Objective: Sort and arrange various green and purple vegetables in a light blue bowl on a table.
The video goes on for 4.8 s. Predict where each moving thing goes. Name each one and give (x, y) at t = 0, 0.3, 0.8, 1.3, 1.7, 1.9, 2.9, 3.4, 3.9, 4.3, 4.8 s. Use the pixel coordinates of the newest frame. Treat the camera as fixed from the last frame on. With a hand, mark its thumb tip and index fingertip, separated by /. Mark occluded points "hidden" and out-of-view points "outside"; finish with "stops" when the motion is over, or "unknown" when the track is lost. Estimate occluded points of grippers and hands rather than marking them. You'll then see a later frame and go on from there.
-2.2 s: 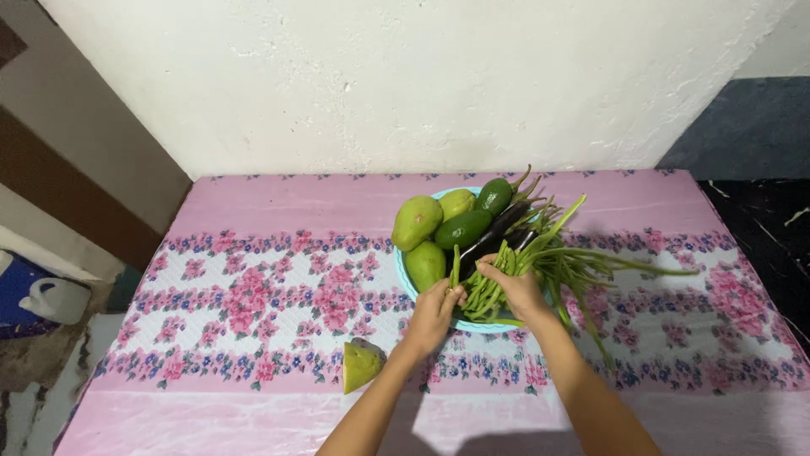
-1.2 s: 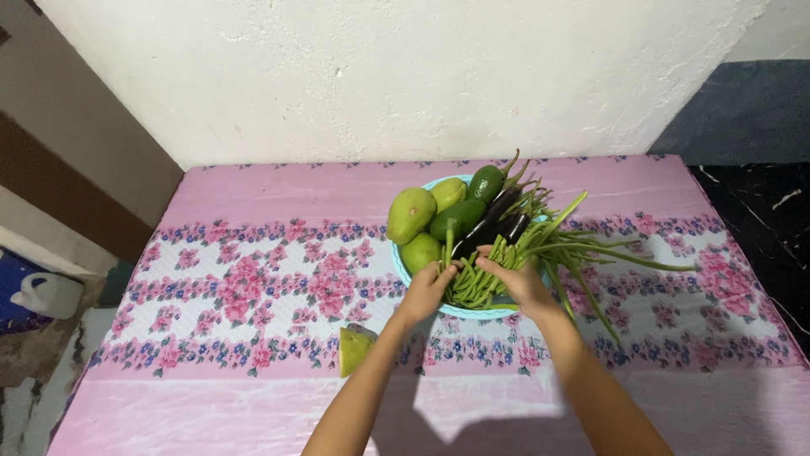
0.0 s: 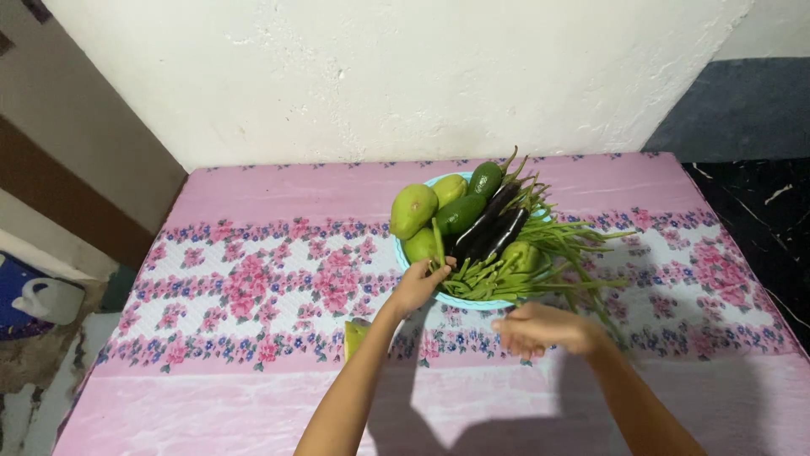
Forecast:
long green bean: (439, 248) (439, 248) (450, 264) (464, 264) (467, 268) (459, 196) (340, 384) (350, 402) (337, 406) stops
left hand: (449, 269)/(453, 263) (446, 268)/(452, 263) (453, 300)/(450, 276) (466, 294)/(452, 265) (468, 251)/(463, 223) (448, 230)/(447, 235) (329, 349)/(316, 357) (382, 329)/(371, 339) (460, 308)/(431, 269) (477, 289)/(452, 257) (465, 264)/(455, 225)
right hand: (495, 322)/(507, 346) (444, 296)/(445, 287) (465, 279)/(468, 275) (477, 258)/(488, 255) (484, 233)/(480, 231) (542, 149)/(523, 166) (432, 363)/(430, 353) (447, 359)/(442, 349) (470, 274)/(475, 269) (457, 261)/(468, 258) (467, 237)/(475, 239)

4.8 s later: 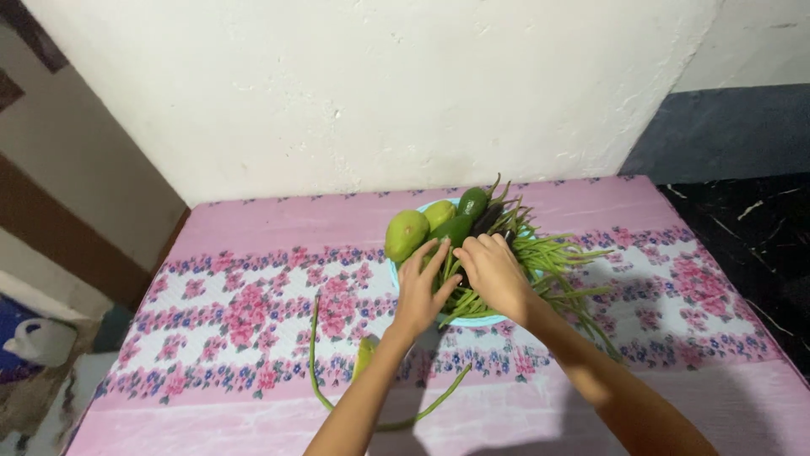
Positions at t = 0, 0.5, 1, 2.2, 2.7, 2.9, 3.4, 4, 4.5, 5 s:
long green bean: (448, 263) (479, 228) (403, 226) (323, 374) stops
left hand: (458, 279)/(446, 243) (457, 268)/(455, 262) (344, 195)/(355, 188) (405, 343)/(410, 332) (458, 323)/(451, 314) (464, 324)/(450, 314) (456, 301)/(447, 291) (452, 280)/(455, 271) (453, 275)/(453, 268) (473, 292)/(469, 275)
right hand: (458, 253)/(465, 255) (510, 196)/(506, 207) (527, 244)/(519, 255) (467, 353)/(461, 344) (459, 320)/(457, 310) (469, 306)/(469, 301) (468, 291)/(469, 285) (465, 279)/(466, 273) (465, 274)/(465, 269) (478, 283)/(474, 275)

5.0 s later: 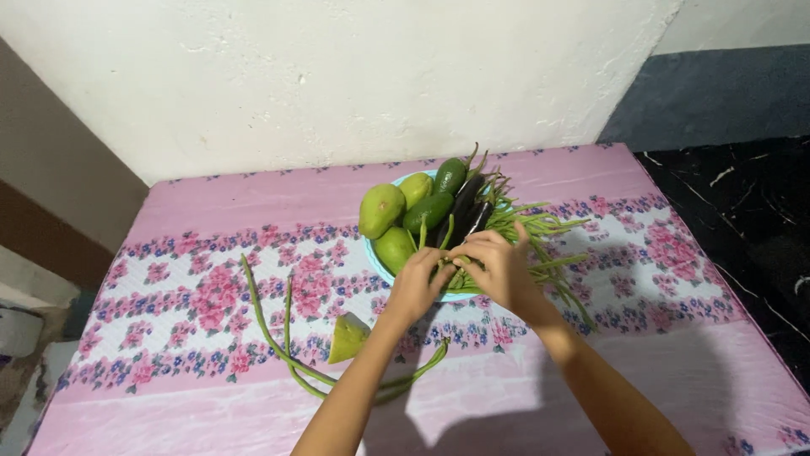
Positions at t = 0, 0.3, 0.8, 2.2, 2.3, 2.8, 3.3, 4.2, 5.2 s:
long green bean: hidden hidden (464, 252) (395, 220) (375, 231) (305, 343) (340, 383) (294, 373) (294, 373)
left hand: (452, 272)/(448, 254) (444, 266)/(446, 254) (446, 261)/(447, 255) (367, 219)/(379, 224) (354, 222)/(360, 218) (294, 336)/(301, 328) (334, 367)/(336, 358) (451, 297)/(439, 271) (462, 291)/(453, 264)
right hand: (457, 262)/(453, 255) (501, 262)/(503, 254) (475, 266)/(479, 254) (476, 225)/(465, 225) (465, 235)/(455, 235) (404, 354)/(390, 348) (421, 362)/(415, 357) (457, 276)/(451, 268) (471, 274)/(470, 263)

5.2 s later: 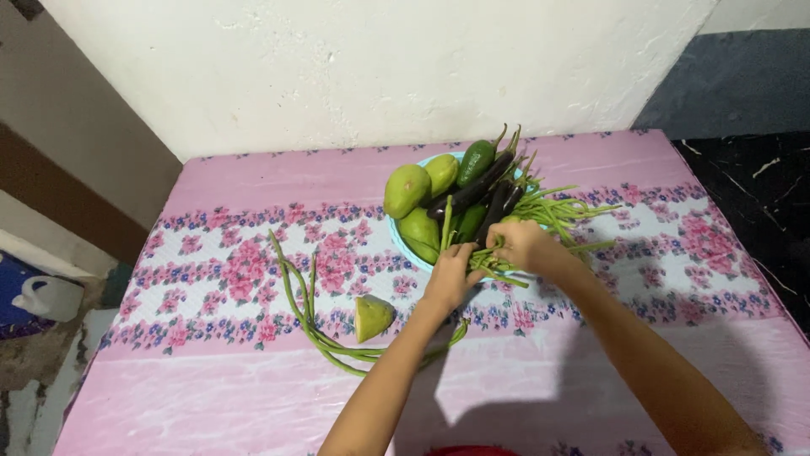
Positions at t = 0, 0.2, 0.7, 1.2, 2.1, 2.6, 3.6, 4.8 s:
long green bean: hidden hidden hidden (467, 245) (447, 246) (433, 239) (301, 313) (314, 313)
left hand: (484, 273)/(476, 246) (478, 272)/(464, 244) (472, 265)/(451, 235) (462, 259)/(454, 252) (457, 266)/(456, 251) (428, 238)/(428, 234) (210, 256)/(234, 267) (380, 340)/(375, 327)
right hand: (494, 256)/(494, 245) (484, 256)/(487, 250) (471, 257)/(477, 251) (493, 239)/(491, 233) (449, 259)/(446, 249) (478, 240)/(461, 213) (417, 270)/(415, 264) (443, 335)/(420, 313)

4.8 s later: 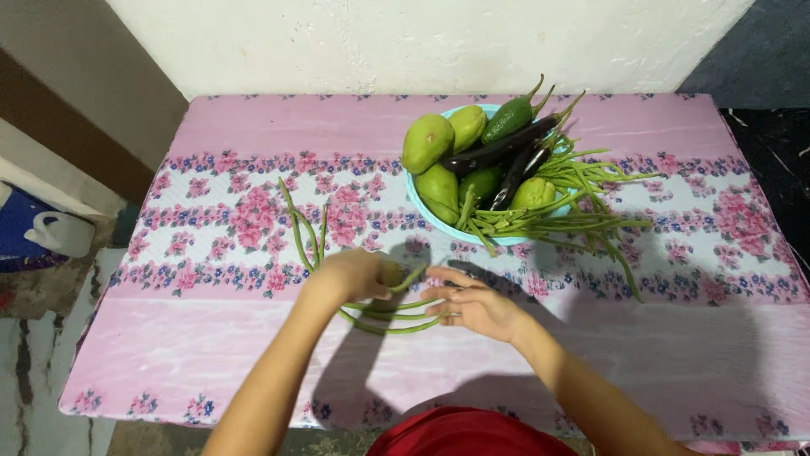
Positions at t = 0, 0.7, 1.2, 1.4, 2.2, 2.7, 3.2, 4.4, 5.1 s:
long green bean: (319, 266) (341, 295) (317, 284) stops
pair of long green beans: hidden hidden hidden hidden hidden (501, 151) (405, 131) (282, 219) (255, 226)
left hand: (385, 298)/(381, 284) (410, 303)/(419, 290) (473, 248)/(466, 248) (496, 238)/(493, 237) (502, 197)/(496, 166) (492, 158)/(487, 161) (397, 113)/(410, 128) (238, 190)/(254, 207) (203, 198)/(222, 215)
right hand: (450, 298)/(428, 273) (465, 294)/(455, 288) (551, 215)/(546, 208) (551, 214)/(537, 194) (508, 190)/(509, 186) (524, 164)/(513, 144) (501, 201)/(496, 184) (468, 215)/(454, 199) (469, 217)/(457, 202)

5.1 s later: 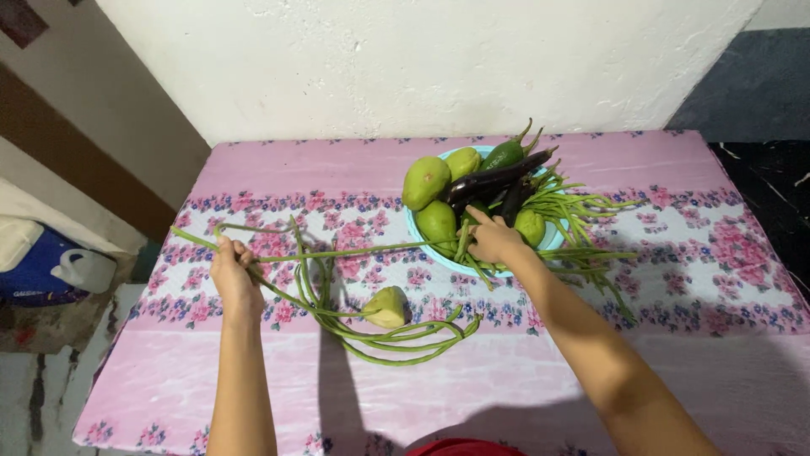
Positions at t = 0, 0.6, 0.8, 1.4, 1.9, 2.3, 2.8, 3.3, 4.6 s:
pair of long green beans: (268, 262) (287, 244) (290, 243) (292, 228) (287, 193) (313, 218) (317, 285) (309, 352) (318, 353)
left hand: (221, 237)/(238, 252) (228, 238)/(247, 241) (234, 240)/(253, 238) (260, 205)/(268, 203) (281, 199)/(284, 193) (311, 220)/(313, 203) (307, 278)/(305, 273) (389, 307)/(387, 302) (486, 256)/(486, 244)
right hand: (473, 250)/(460, 236) (476, 252)/(460, 235) (476, 251)/(461, 236) (477, 250)/(462, 234) (481, 231)/(460, 212) (399, 230)/(386, 200) (395, 313)/(366, 297) (426, 347)/(411, 343) (496, 271)/(497, 243)

